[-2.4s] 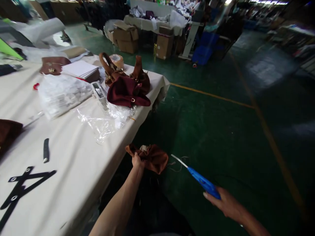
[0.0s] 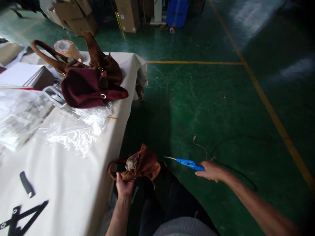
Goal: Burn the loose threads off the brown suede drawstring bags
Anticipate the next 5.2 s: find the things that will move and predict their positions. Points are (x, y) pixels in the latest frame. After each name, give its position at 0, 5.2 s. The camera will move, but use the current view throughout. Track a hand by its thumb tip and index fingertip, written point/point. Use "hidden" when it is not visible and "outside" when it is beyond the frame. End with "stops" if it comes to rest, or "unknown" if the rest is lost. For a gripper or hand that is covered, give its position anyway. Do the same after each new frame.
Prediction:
blue long-nozzle thread-burning tool: (189, 164) (183, 185)
brown suede drawstring bag: (141, 165) (149, 150)
left hand: (119, 174)/(124, 171) (146, 149)/(145, 147)
right hand: (196, 175)/(198, 175) (189, 200)/(192, 199)

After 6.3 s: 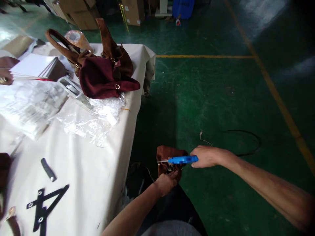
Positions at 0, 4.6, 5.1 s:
blue long-nozzle thread-burning tool: (182, 160) hidden (236, 209)

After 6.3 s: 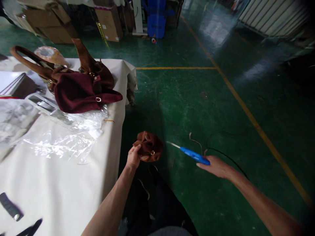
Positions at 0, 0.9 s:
brown suede drawstring bag: (149, 147) (163, 176)
left hand: (142, 145)/(143, 144) (182, 210)/(179, 210)
right hand: (198, 169)/(203, 172) (198, 159)/(200, 159)

